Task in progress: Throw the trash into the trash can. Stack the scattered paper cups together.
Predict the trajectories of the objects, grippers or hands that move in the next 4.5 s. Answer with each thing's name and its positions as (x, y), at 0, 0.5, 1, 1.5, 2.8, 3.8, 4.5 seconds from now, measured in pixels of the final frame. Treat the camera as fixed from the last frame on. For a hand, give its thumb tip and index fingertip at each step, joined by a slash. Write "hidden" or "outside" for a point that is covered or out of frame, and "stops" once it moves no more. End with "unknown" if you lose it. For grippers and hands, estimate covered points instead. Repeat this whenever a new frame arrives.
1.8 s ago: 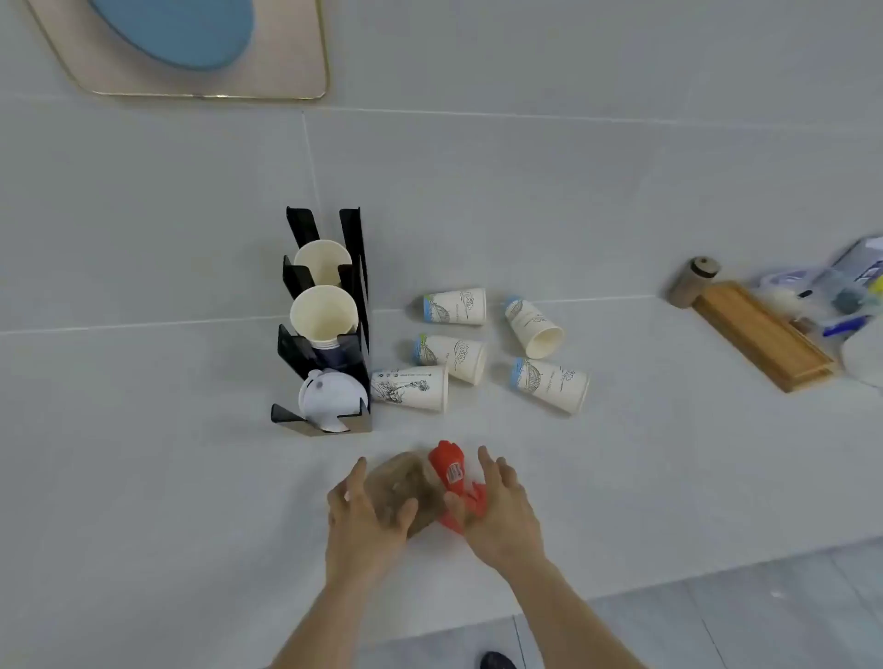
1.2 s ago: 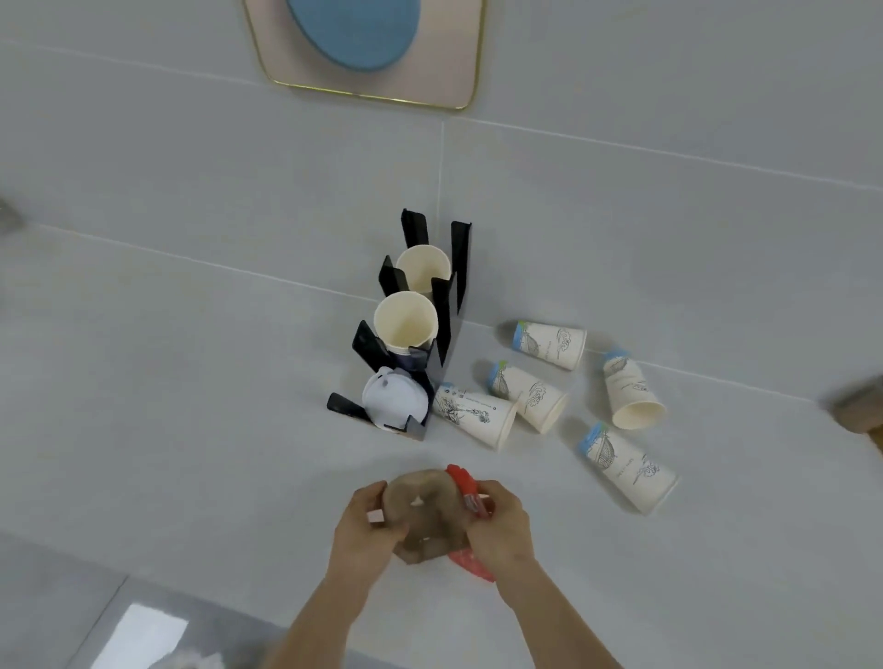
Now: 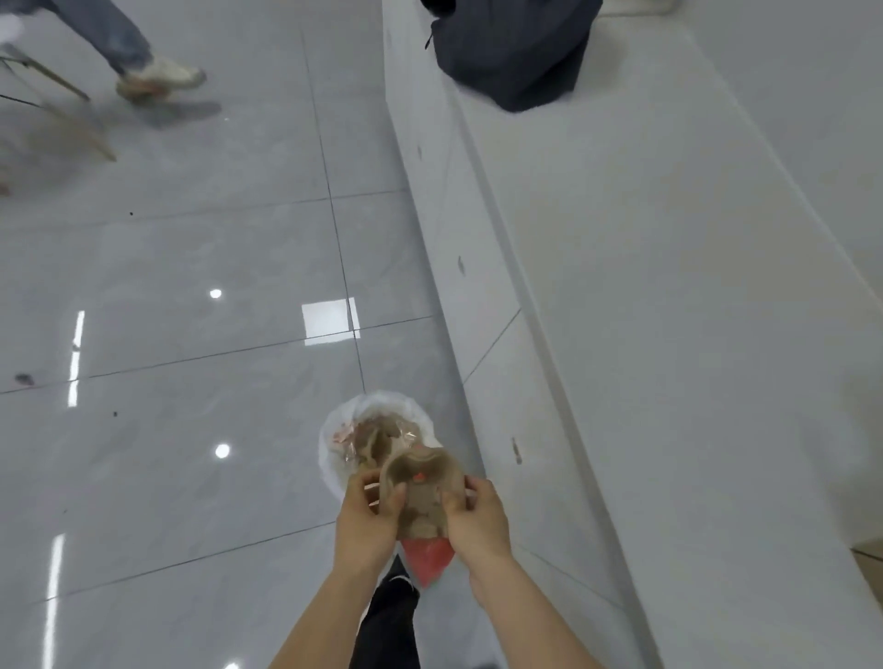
brown cardboard cup carrier: (421, 490) (365, 425) hidden hidden hidden hidden hidden
red plastic wrapper: (428, 555) (385, 420) hidden hidden hidden hidden hidden
left hand: (403, 484)/(391, 477) (363, 436)/(323, 415) (467, 373)/(436, 311) (772, 459)/(761, 363) outside outside outside
right hand: (447, 482)/(451, 479) (407, 453)/(443, 427) (484, 381)/(523, 333) (816, 495)/(856, 460) outside outside outside

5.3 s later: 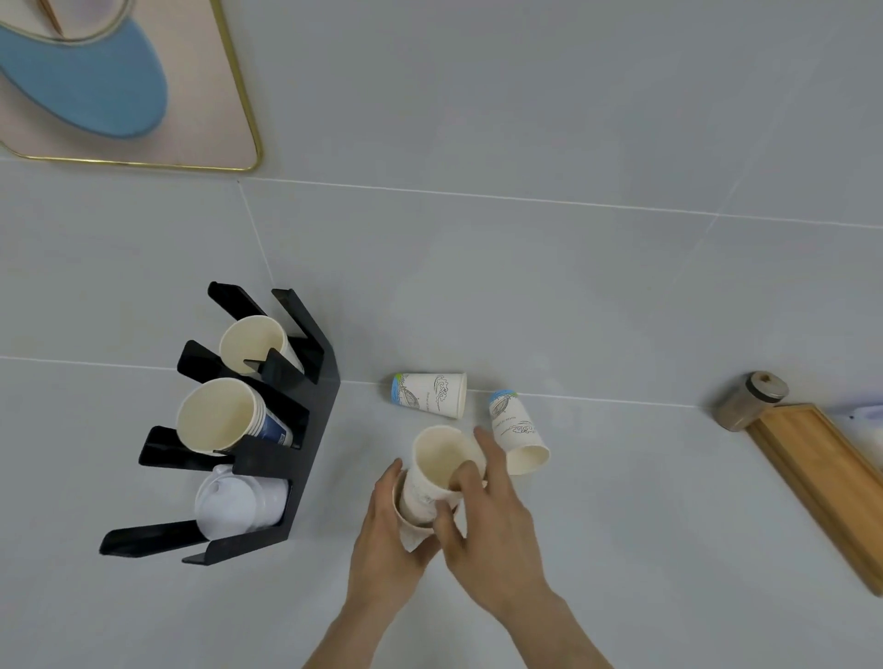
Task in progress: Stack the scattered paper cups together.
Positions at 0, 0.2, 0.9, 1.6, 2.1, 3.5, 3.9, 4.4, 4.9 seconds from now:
white paper cup with dark print: (413, 527) (412, 525) (419, 505) (413, 494) (412, 487) (409, 474) (408, 476) (413, 490) (381, 435)
white paper cup with blue-green base: (439, 472) (415, 497) (421, 495) hidden hidden hidden hidden hidden hidden
white paper cup with blue-green base: (517, 432) (517, 432) (516, 430) (443, 452) (423, 479) hidden hidden hidden hidden
white paper cup with blue-green base: (429, 393) (429, 393) (429, 393) (429, 393) (429, 393) (445, 427) (418, 461) (425, 464) (407, 386)
left hand: (449, 536)/(404, 465) (442, 541)/(387, 465) (436, 528)/(397, 457) (439, 518)/(404, 448) (448, 518)/(401, 434) (448, 499)/(406, 427) (432, 496)/(388, 436) (391, 475)/(394, 461) (365, 398)/(370, 386)
right hand: (441, 505)/(453, 483) (427, 510)/(448, 461) (505, 446)/(509, 462) (483, 444)/(476, 440) (429, 486)/(444, 442) (475, 413)/(488, 422) (440, 454)/(446, 414) (454, 466)/(453, 444) (448, 381)/(435, 366)

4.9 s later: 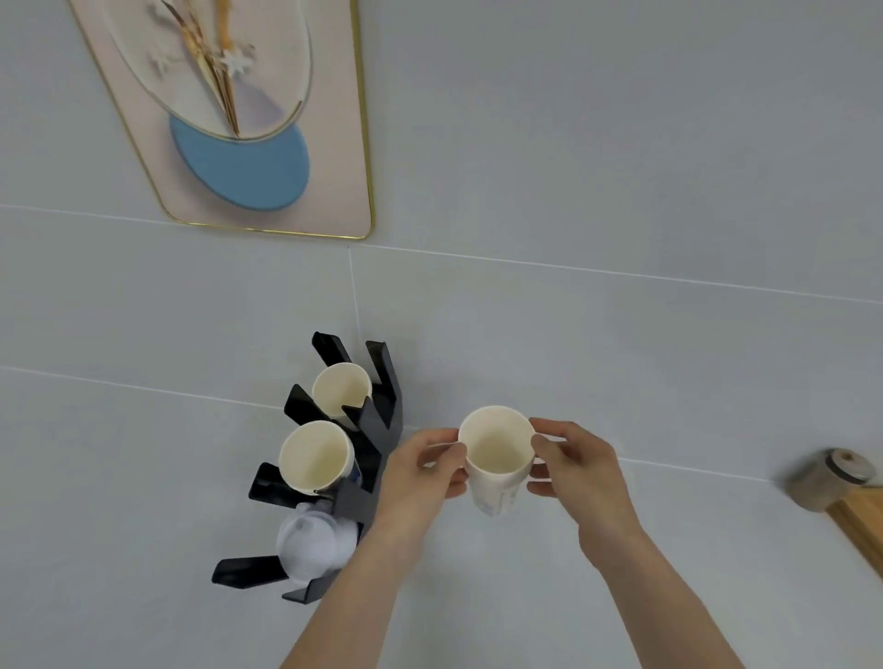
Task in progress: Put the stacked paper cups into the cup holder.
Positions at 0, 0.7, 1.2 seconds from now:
white paper cup with dark print: (494, 494) (309, 352) (322, 395)
white paper cup with blue-green base: (497, 444) (312, 295) (326, 364)
left hand: (457, 452)/(461, 442) (266, 290)/(279, 286) (296, 364)/(304, 357)
right hand: (537, 443)/(525, 427) (351, 293)/(349, 283) (362, 363)/(360, 359)

